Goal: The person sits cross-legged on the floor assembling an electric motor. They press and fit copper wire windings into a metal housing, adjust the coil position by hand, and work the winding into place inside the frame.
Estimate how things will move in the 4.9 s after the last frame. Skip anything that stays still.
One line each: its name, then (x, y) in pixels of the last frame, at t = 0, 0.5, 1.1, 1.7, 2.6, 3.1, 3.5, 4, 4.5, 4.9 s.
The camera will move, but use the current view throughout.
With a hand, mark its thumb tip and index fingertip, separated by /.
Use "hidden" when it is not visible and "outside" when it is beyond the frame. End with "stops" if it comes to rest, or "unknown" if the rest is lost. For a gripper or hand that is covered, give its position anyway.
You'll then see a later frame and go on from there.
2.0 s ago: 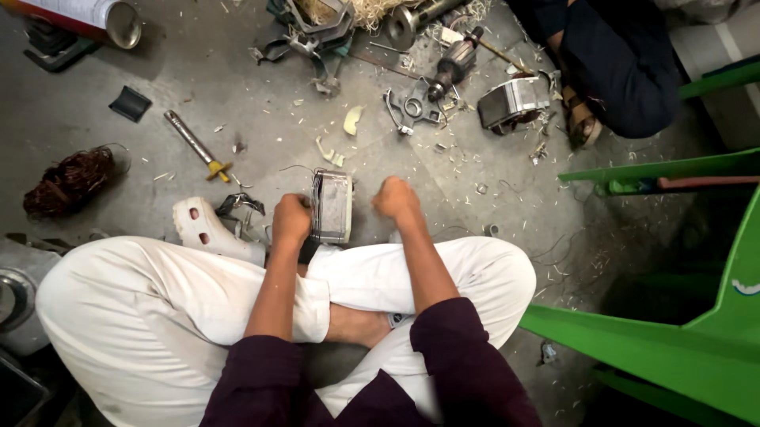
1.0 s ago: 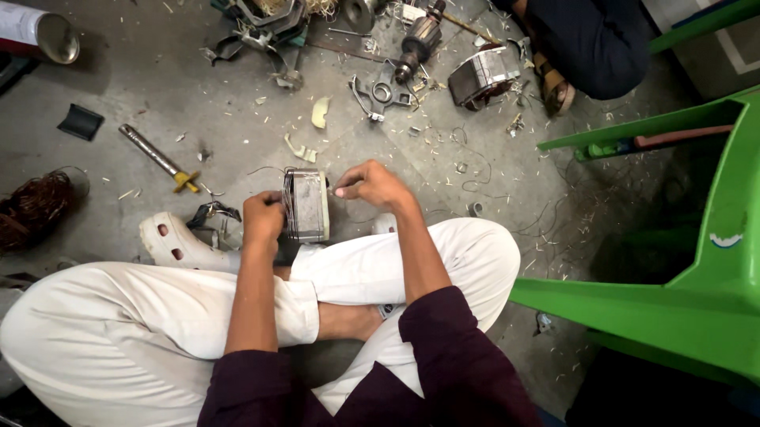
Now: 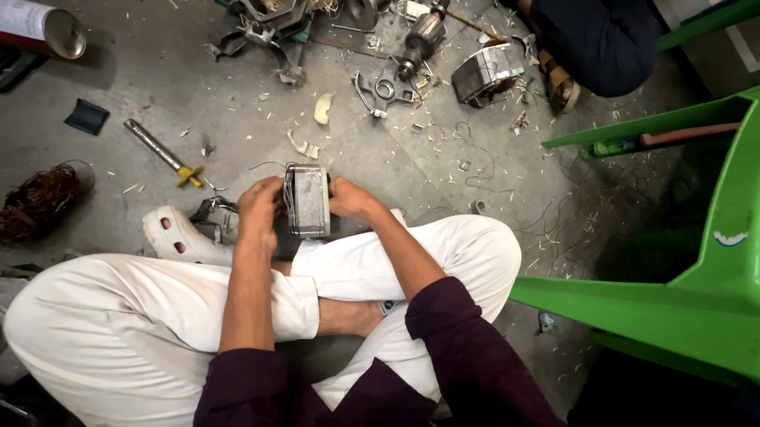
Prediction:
left hand: (280, 177)/(283, 179) (289, 203)/(288, 203) (288, 202)/(290, 194) (295, 198)/(295, 191) (280, 182)/(285, 182) (275, 202)/(275, 189) (276, 197)/(278, 184) (280, 190)/(285, 180) (278, 191)/(285, 187) (289, 197)/(292, 185)
right hand: (317, 206)/(317, 201) (343, 206)/(336, 204) (372, 185)/(376, 182) (381, 190)/(383, 186) (334, 186)/(335, 187) (331, 212)/(329, 202) (371, 183)/(370, 178) (335, 194)/(334, 185) (331, 202)/(330, 200) (393, 180)/(394, 179)

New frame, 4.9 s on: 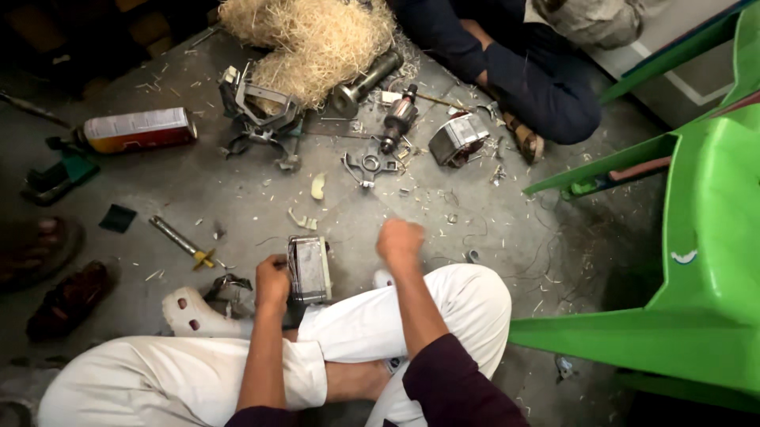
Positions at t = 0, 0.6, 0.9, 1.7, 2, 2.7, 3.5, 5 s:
metal motor stator housing with copper windings: (309, 269) (312, 267) (311, 272) (299, 272) (304, 272) (313, 268) (316, 270) (326, 264)
left hand: (288, 270)/(290, 258) (288, 254)/(296, 252) (283, 257)/(292, 261) (280, 269)/(279, 259) (283, 269)/(282, 261) (290, 268)/(292, 255) (292, 267)/(289, 263) (297, 264)/(298, 256)
right hand: (383, 242)/(384, 240) (337, 253)/(337, 244) (337, 257)/(338, 257) (346, 261)/(351, 258) (332, 271)/(332, 264) (347, 252)/(344, 232) (336, 257)/(333, 251) (350, 267)/(348, 259)

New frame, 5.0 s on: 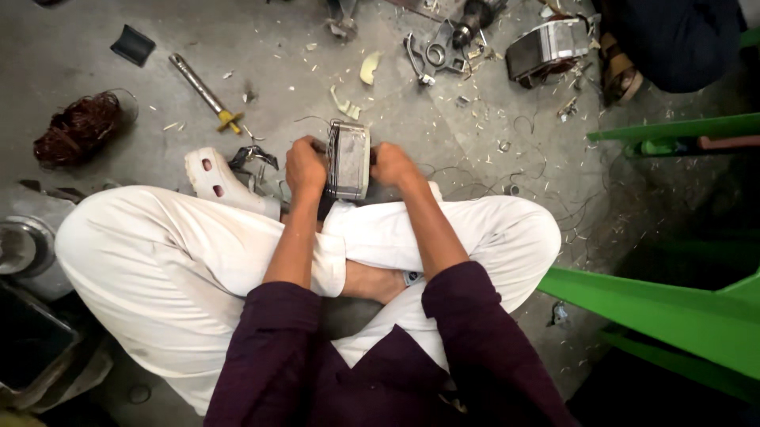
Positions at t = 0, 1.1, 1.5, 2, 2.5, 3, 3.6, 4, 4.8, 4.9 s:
metal motor stator housing with copper windings: (348, 160) (343, 160) (346, 160) (349, 162) (352, 160) (352, 159) (354, 160) (357, 160) (367, 156) (371, 153)
left hand: (318, 152)/(321, 144) (315, 144)/(319, 140) (315, 153)/(319, 149) (321, 160)/(328, 148) (324, 162)/(324, 154) (326, 145)/(331, 146) (328, 155)/(326, 149) (324, 153)/(331, 145) (338, 150)/(330, 145) (349, 146)/(341, 143)
right hand: (370, 170)/(370, 161) (365, 158)/(360, 158) (380, 166)/(393, 163) (382, 158)/(376, 158) (377, 165)/(372, 153) (372, 168)/(362, 165) (439, 136)/(443, 129) (393, 155)/(388, 146) (405, 169)/(408, 167) (436, 150)/(439, 150)

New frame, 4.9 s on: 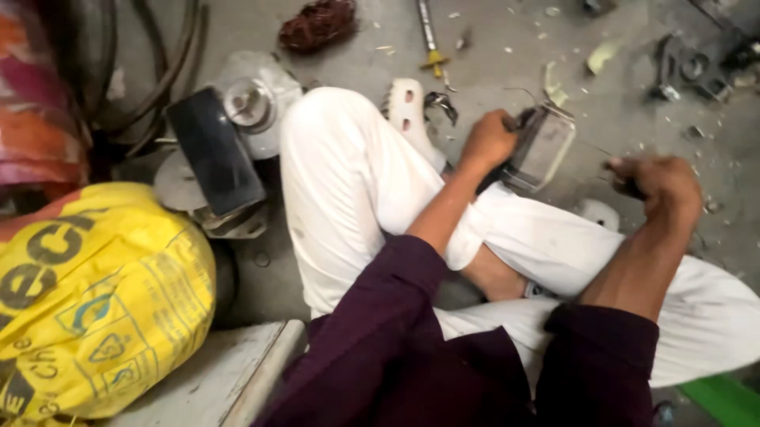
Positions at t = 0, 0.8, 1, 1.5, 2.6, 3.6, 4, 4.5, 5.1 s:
metal motor stator housing with copper windings: (540, 147) (564, 143) (560, 143) (558, 147) (544, 152) (532, 150) (536, 152) (539, 153) (551, 155)
left hand: (521, 131)/(513, 124) (539, 120)/(534, 107) (540, 114)/(539, 125) (526, 135)/(522, 133) (521, 129)/(516, 128) (503, 127)/(504, 129) (504, 143)/(504, 139) (511, 145)/(506, 137) (524, 136)/(520, 136)
right hand: (614, 173)/(617, 174) (609, 147)/(601, 154) (605, 154)/(600, 145) (609, 177)/(599, 172) (653, 183)/(667, 187) (548, 174)/(539, 170) (578, 166)/(585, 167) (637, 160)/(650, 164) (585, 151)/(587, 128)

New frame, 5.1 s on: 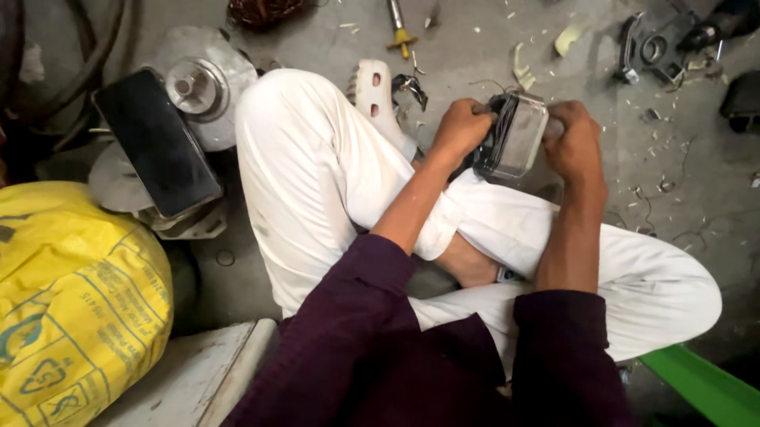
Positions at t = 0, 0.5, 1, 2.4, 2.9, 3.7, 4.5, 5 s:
metal motor stator housing with copper windings: (515, 136) (512, 137) (521, 128) (516, 126) (517, 124) (504, 128) (484, 132) (484, 137)
left hand: (490, 117)/(486, 118) (494, 106)/(491, 105) (498, 112)/(493, 108) (494, 112)/(491, 101) (492, 112)/(491, 99) (490, 92)/(485, 98) (461, 121)/(467, 113) (458, 124)/(460, 115)
right hand: (548, 132)/(549, 109) (537, 150)/(527, 145) (577, 145)/(599, 122) (545, 130)/(547, 117) (528, 112)/(537, 89) (530, 140)/(521, 134) (508, 141)/(508, 133) (505, 142)/(510, 119)

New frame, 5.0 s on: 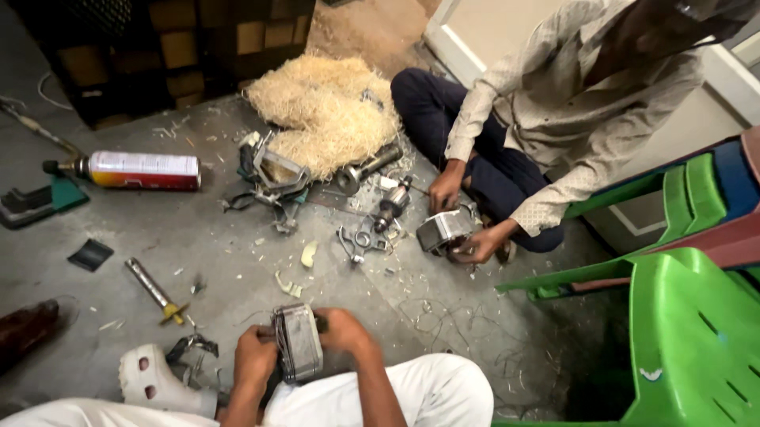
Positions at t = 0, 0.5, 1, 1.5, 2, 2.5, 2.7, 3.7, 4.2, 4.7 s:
metal motor stator housing with copper windings: (298, 342) (298, 340) (300, 342) (299, 341) (303, 340) (311, 331) (322, 317) (328, 309) (333, 308) (334, 306)
left hand: (271, 343)/(271, 334) (272, 330)/(275, 322) (276, 337)/(277, 327) (267, 335)/(269, 331) (278, 340)/(283, 329) (287, 312)/(287, 314) (293, 293)/(298, 304) (286, 300)/(277, 301) (293, 302)/(303, 305) (302, 309)/(287, 309)
right hand: (315, 337)/(310, 318) (322, 325)/(326, 322) (313, 336)/(319, 333) (304, 336)/(310, 334) (321, 326)/(318, 302) (333, 325)/(323, 319) (344, 314)/(332, 311) (342, 310)/(336, 313) (364, 303)/(362, 305) (374, 293)/(376, 294)

